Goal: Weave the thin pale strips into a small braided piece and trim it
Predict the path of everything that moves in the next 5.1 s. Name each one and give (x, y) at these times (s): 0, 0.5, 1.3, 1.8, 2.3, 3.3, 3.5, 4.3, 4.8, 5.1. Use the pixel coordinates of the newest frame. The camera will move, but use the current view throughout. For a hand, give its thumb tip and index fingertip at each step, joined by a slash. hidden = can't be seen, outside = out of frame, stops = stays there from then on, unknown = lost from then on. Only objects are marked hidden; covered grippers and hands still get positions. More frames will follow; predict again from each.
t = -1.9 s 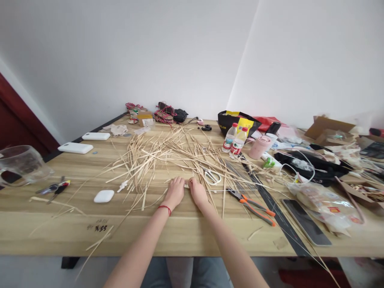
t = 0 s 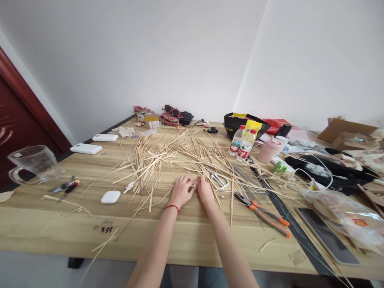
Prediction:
left hand: (195, 188)/(195, 187) (195, 187)/(195, 186) (191, 185)/(192, 183) (189, 182)/(190, 184) stops
right hand: (198, 181)/(197, 181) (197, 181)/(196, 181) (195, 185)/(194, 185) (194, 185)/(191, 186) (193, 184)/(191, 186) (201, 187)/(200, 190) (221, 177)/(219, 177) (195, 187)/(195, 188) (200, 186)/(200, 187) (200, 186)/(200, 187)

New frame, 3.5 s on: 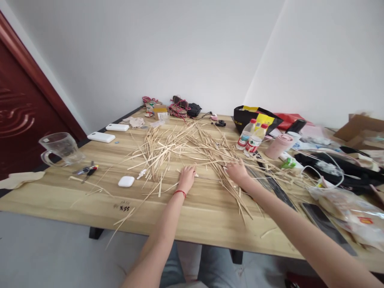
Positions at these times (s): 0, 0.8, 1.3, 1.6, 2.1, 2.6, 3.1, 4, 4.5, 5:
left hand: (195, 173)/(196, 175) (196, 172)/(196, 175) (195, 172)/(195, 174) (194, 172)/(195, 174) (193, 172)/(194, 173) (196, 172)/(196, 174) (192, 170)/(191, 171) (190, 176)/(194, 167) (196, 172)/(196, 171) (198, 173)/(196, 174)
right hand: (227, 170)/(225, 170) (202, 177)/(201, 179) (206, 177)/(206, 177) (207, 177)/(206, 178) (203, 179)/(202, 178) (207, 179)/(205, 181) (205, 180)/(201, 174) (204, 179)/(202, 179) stops

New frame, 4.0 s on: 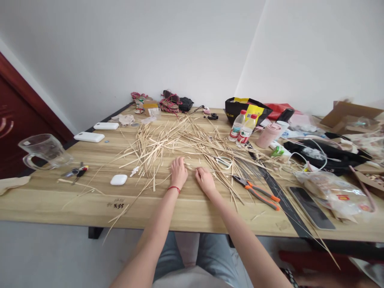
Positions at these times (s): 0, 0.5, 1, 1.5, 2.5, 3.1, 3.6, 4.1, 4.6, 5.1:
small woven piece of thin pale strips: (188, 166) (191, 167) (192, 168) (192, 169) (193, 169) (193, 169) (192, 168) (192, 168) (193, 170) (194, 171)
left hand: (184, 170)/(187, 161) (189, 166)/(189, 165) (191, 166)/(189, 168) (189, 165)/(189, 168) (192, 167)/(190, 169) (192, 172)/(193, 167) (188, 167)/(190, 169) (188, 167)/(190, 169) (190, 170)/(193, 171) (194, 170)/(194, 170)
right hand: (198, 172)/(195, 172) (198, 171)/(197, 173) (198, 172)/(197, 173) (196, 172)/(196, 174) (198, 173)/(197, 174) (200, 171)/(200, 172) (200, 172)/(200, 172) (198, 171)/(202, 173) (197, 170)/(204, 175) (197, 171)/(205, 175)

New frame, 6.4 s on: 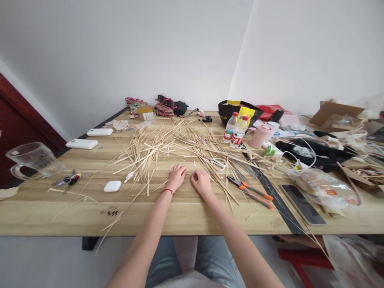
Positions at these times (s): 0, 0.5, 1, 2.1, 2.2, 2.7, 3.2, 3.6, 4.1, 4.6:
right hand: (193, 176)/(194, 178) (192, 176)/(193, 178) (196, 175)/(197, 171) (197, 174)/(197, 173) (197, 174)/(197, 174) (196, 173)/(197, 175) (196, 172)/(195, 171) (197, 174)/(194, 170) stops

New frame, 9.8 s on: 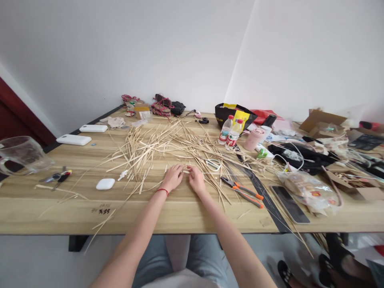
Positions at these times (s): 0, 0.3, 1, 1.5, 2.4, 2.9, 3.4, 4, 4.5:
left hand: (183, 173)/(187, 167) (182, 173)/(188, 168) (182, 173)/(186, 168) (182, 172)/(185, 172) (183, 174)/(185, 172) (181, 178)/(185, 173) (180, 177)/(184, 171) (181, 174)/(181, 175) (182, 173)/(181, 173)

